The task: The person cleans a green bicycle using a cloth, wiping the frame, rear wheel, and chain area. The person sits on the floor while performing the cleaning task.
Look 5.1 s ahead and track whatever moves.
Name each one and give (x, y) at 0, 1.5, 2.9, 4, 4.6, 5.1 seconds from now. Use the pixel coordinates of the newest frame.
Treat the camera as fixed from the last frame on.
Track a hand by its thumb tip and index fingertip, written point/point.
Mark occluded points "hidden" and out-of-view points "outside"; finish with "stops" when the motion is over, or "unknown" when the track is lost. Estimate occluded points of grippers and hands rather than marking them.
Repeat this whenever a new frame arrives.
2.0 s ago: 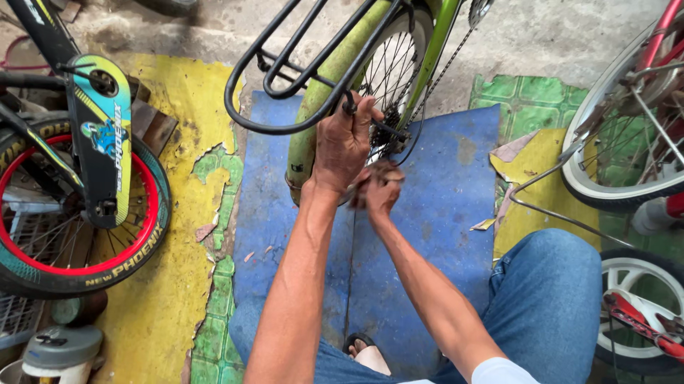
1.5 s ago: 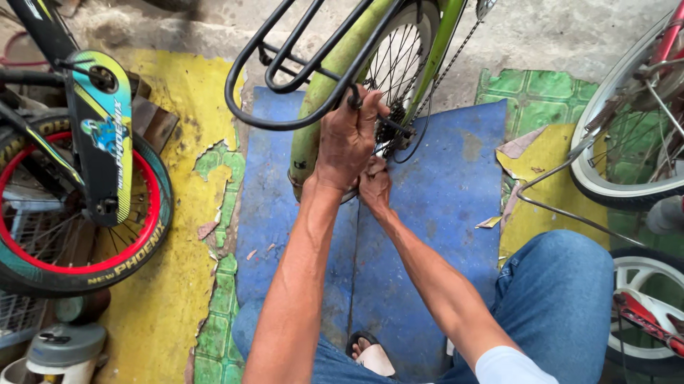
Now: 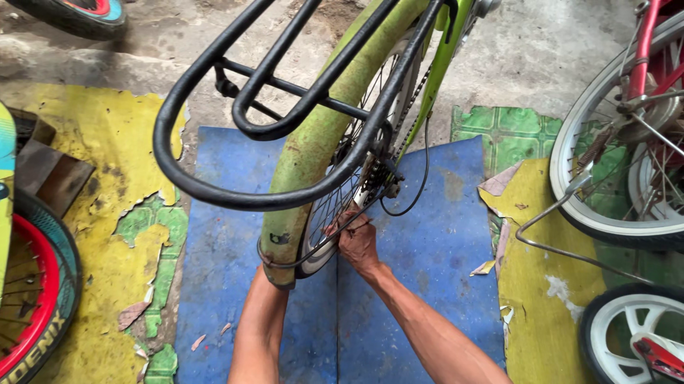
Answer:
brown cleaning cloth: (348, 221) (348, 223) (369, 224) (334, 216) (351, 224) (349, 212)
green bicycle with black rack: (355, 107) (350, 109) (381, 126) (343, 109) (348, 115) (350, 123)
left hand: (326, 197)/(322, 189) (321, 194)/(319, 187) (400, 208)/(403, 188) (350, 139)/(346, 144) (359, 151)/(356, 152) (369, 162)/(366, 169)
right hand: (339, 215)/(335, 220) (340, 219)/(337, 229) (330, 221)/(344, 215) (319, 205)/(317, 204) (344, 214)/(341, 216) (330, 206)/(334, 213)

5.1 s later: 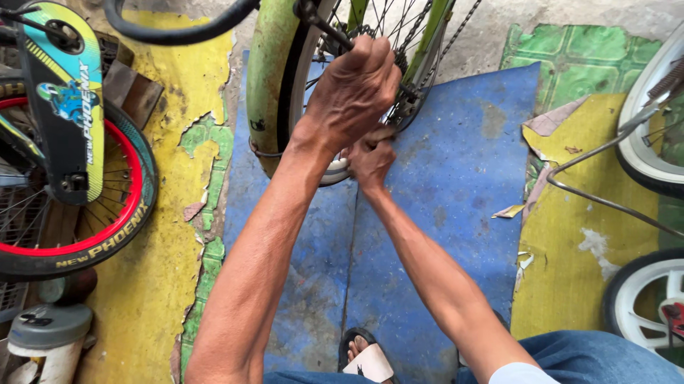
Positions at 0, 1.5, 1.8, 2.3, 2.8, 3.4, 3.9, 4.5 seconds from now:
brown cleaning cloth: (372, 138) (373, 126) (367, 129) (376, 124) (366, 147) (377, 125) (385, 133) (378, 128)
green bicycle with black rack: (358, 32) (366, 30) (355, 32) (347, 27) (341, 27) (350, 1) outside outside
left hand: (378, 77)/(373, 84) (341, 17)/(347, 23) (336, 9)/(345, 11) (344, 16)/(348, 15) (350, 21)/(352, 19) (343, 19)/(348, 24) (351, 25)/(355, 25) (348, 22)/(352, 22)
right hand: (353, 130)/(357, 138) (369, 110)/(376, 115) (363, 118)/(367, 119) (366, 116)/(365, 119) (353, 141)/(358, 138) (366, 114)/(371, 122) (373, 123)/(375, 131) (362, 124)/(370, 124)

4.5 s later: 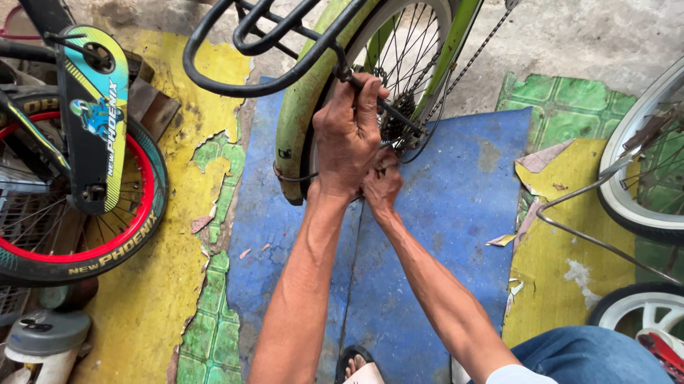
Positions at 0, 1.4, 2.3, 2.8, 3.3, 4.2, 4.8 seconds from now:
brown cleaning cloth: (385, 160) (383, 179) (390, 164) (373, 178) (388, 168) (384, 170) (377, 179)
green bicycle with black rack: (378, 60) (387, 74) stops
left hand: (374, 84)/(376, 83) (386, 99)/(389, 95) stops
right hand: (370, 155)/(378, 156) (361, 164)/(373, 167) (380, 150)/(381, 161) (361, 170)/(363, 171) (375, 157)/(370, 168) (366, 155)/(369, 160) (360, 166)/(369, 169)

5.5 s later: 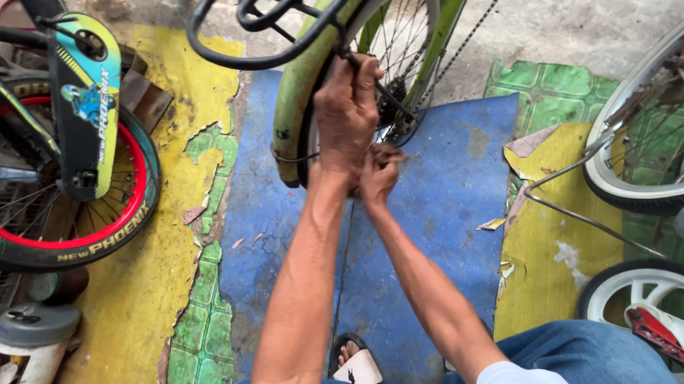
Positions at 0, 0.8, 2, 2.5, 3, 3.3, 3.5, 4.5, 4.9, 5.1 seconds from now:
brown cleaning cloth: (384, 157) (371, 159) (374, 153) (380, 155) (368, 160) (379, 141) (376, 157) (358, 159) (380, 137) (368, 167)
green bicycle with black rack: (371, 45) (374, 42) (377, 31) stops
right hand: (366, 142)/(371, 146) (352, 147)/(363, 144) (347, 149)/(351, 153) (367, 142)/(381, 143) (348, 147)/(360, 149) (357, 133)/(363, 138) (359, 142)/(367, 151) (326, 155)/(337, 147) (362, 122)/(371, 131) (350, 142)/(361, 145)

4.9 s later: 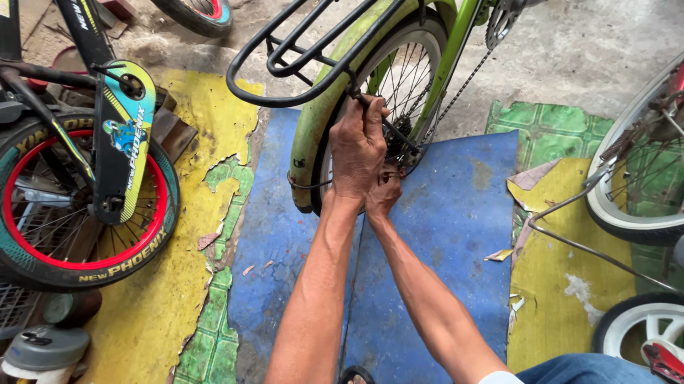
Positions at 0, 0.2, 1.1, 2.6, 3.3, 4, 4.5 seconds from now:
brown cleaning cloth: (388, 172) (376, 200) (387, 176) (388, 186) (379, 189) (391, 174) (383, 185)
right hand: (370, 158)/(379, 167) (359, 176)/(369, 179) (370, 162)/(376, 167) (373, 173)/(379, 176) (357, 177)/(366, 187) (374, 164)/(383, 164) (365, 176)/(369, 172)

